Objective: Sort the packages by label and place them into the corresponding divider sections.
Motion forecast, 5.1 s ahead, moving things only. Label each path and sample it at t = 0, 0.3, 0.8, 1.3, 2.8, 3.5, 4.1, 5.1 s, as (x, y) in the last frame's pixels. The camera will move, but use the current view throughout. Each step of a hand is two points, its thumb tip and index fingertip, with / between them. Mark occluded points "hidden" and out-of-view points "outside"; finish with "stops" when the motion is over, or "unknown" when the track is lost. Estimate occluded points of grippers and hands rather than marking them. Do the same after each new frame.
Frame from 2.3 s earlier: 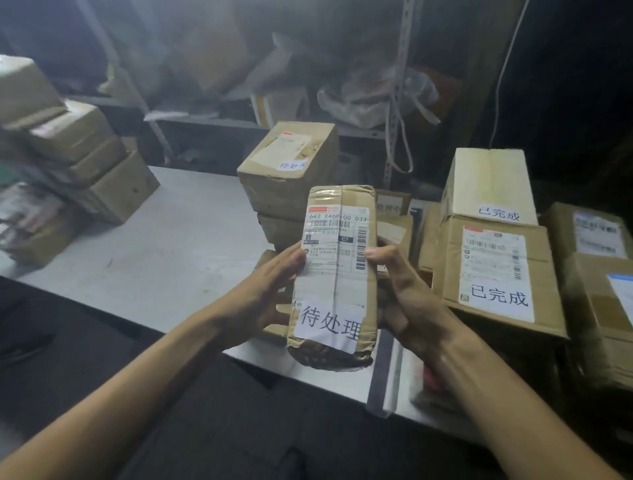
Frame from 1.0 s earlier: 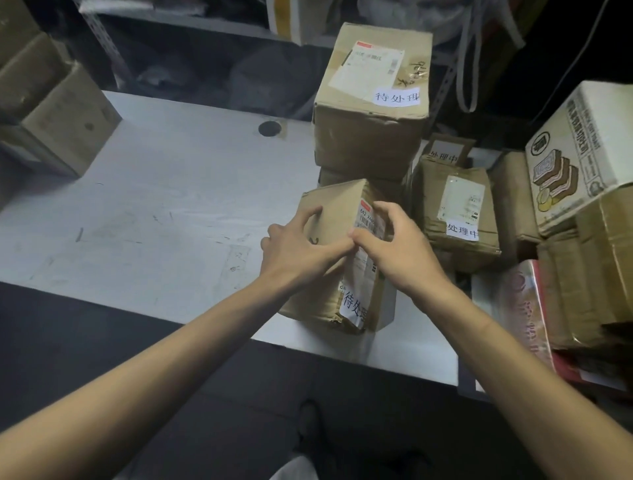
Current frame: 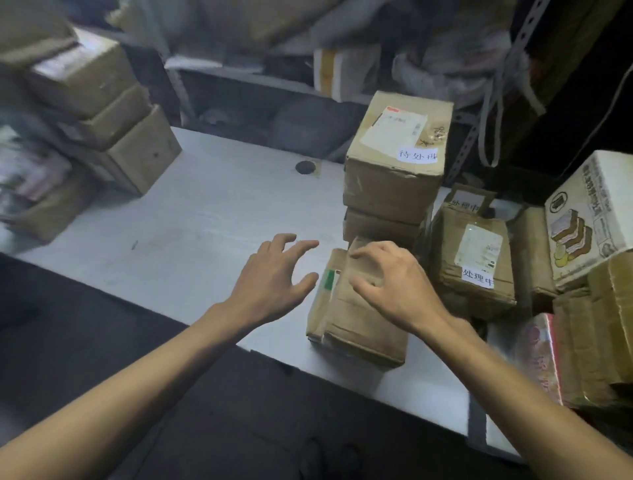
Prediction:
narrow taped cardboard box marked 2, labeled 待处理: (368, 307) (368, 292) stops
wide cardboard box with handwritten character, labeled 处理中: (30, 30) (30, 30) (30, 30) (30, 30) outside (159, 120) (265, 258) (507, 372)
left hand: (316, 271)/(316, 239) (172, 269)/(175, 245) outside outside outside (37, 35)/(43, 50) (166, 160)/(183, 171) (476, 373)/(452, 311)
right hand: (349, 276)/(348, 254) (227, 247)/(227, 233) (55, 221)/(66, 208) (32, 184)/(49, 177) outside (81, 64)/(155, 80) (231, 235)/(254, 225) (577, 379)/(566, 361)

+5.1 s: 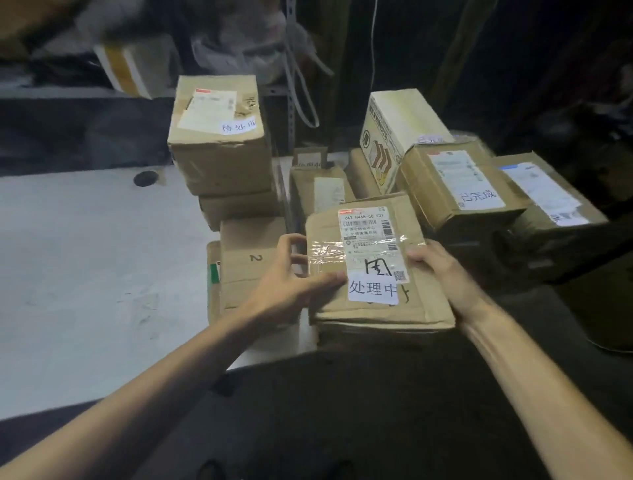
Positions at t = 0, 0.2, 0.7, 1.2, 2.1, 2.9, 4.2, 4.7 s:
wide cardboard box with handwritten character, labeled 处理中: (376, 272) (369, 272) (350, 278) (351, 283) hidden hidden (349, 278) (349, 278)
small cardboard box labeled 处理中: outside outside outside outside outside outside outside (159, 240)
left hand: (344, 276)/(315, 242) (344, 275)/(315, 241) (338, 287)/(331, 239) (333, 275)/(324, 257) outside outside outside (133, 235)/(136, 202)
right hand: (400, 245)/(396, 240) (377, 257)/(380, 240) (353, 286)/(355, 240) (343, 271)/(332, 241) outside outside outside (158, 254)/(214, 222)

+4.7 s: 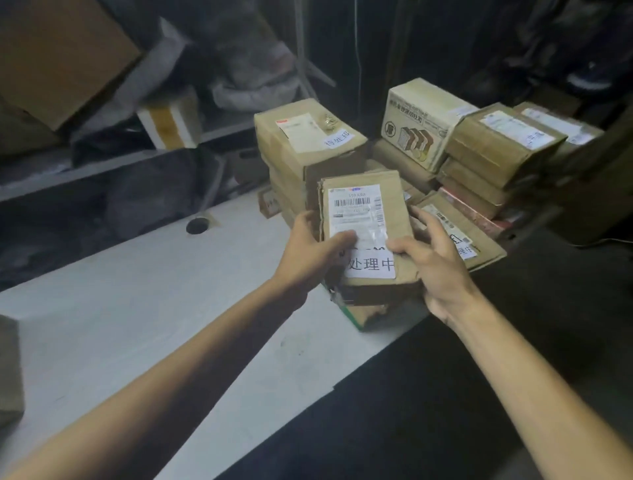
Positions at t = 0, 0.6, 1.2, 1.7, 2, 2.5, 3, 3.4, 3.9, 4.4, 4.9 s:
small cardboard box labeled 处理中: (366, 236) (413, 186) (365, 171) (383, 150) (388, 161) stops
left hand: (352, 236)/(329, 213) (424, 175)/(397, 162) (393, 148)/(358, 146) (403, 133)/(388, 116) (363, 194)/(344, 161) outside outside outside outside outside outside
right hand: (384, 242)/(399, 208) (431, 178)/(431, 155) (384, 155)/(386, 145) (394, 128)/(387, 114) (356, 183)/(340, 162) (133, 464)/(103, 442) outside outside outside outside outside

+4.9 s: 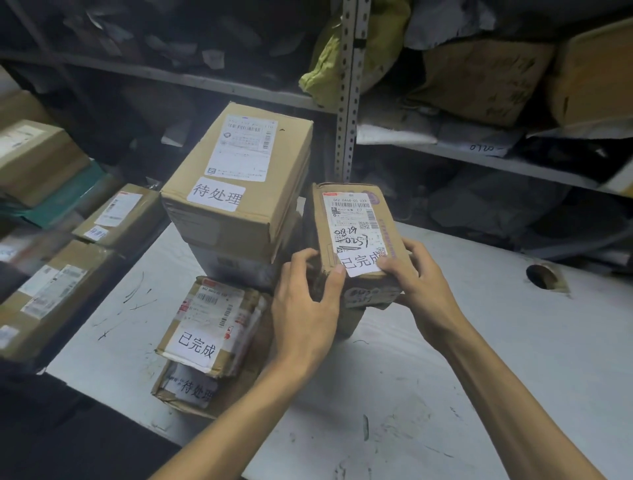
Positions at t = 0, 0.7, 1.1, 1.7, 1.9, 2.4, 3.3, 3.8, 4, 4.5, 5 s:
cardboard box marked 0829-0259, labeled 已完成: (358, 242) (547, 331) outside hidden hidden hidden hidden hidden hidden hidden hidden
left hand: (342, 264)/(325, 254) (532, 359)/(517, 283) outside unknown
right hand: (379, 255)/(385, 240) (560, 374)/(618, 322) outside unknown

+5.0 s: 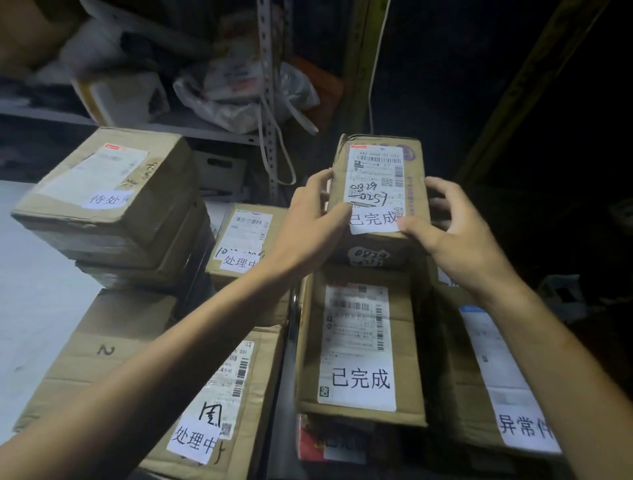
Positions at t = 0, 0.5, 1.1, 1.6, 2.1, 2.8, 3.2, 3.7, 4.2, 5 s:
left hand: (354, 199)/(340, 168) (173, 302)/(199, 252) outside outside outside outside outside outside outside outside
right hand: (398, 217)/(418, 175) (222, 257)/(210, 223) outside outside outside outside outside outside outside outside

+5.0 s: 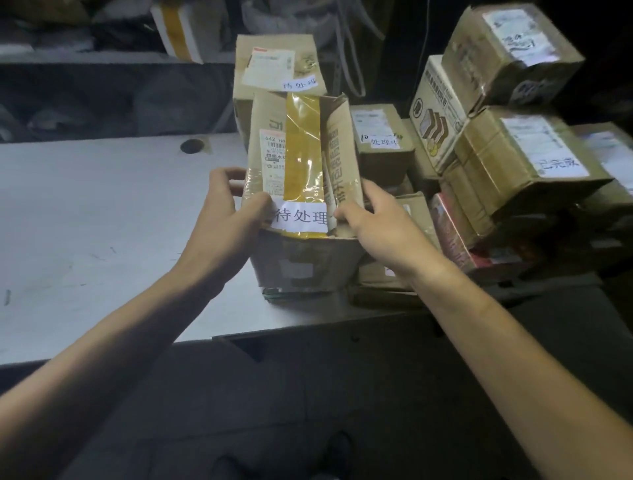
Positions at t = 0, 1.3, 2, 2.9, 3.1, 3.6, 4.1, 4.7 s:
dented cardboard box with yellow tape, labeled 待处理: (305, 188) (316, 195) (335, 194) stops
smooth tan cardboard box labeled 待处理: outside outside outside outside outside outside outside (85, 134)
left hand: (267, 196)/(257, 173) (259, 176)/(245, 149) outside outside outside outside outside outside
right hand: (338, 202)/(327, 187) (347, 160)/(346, 138) outside outside outside outside outside outside/(62, 78)

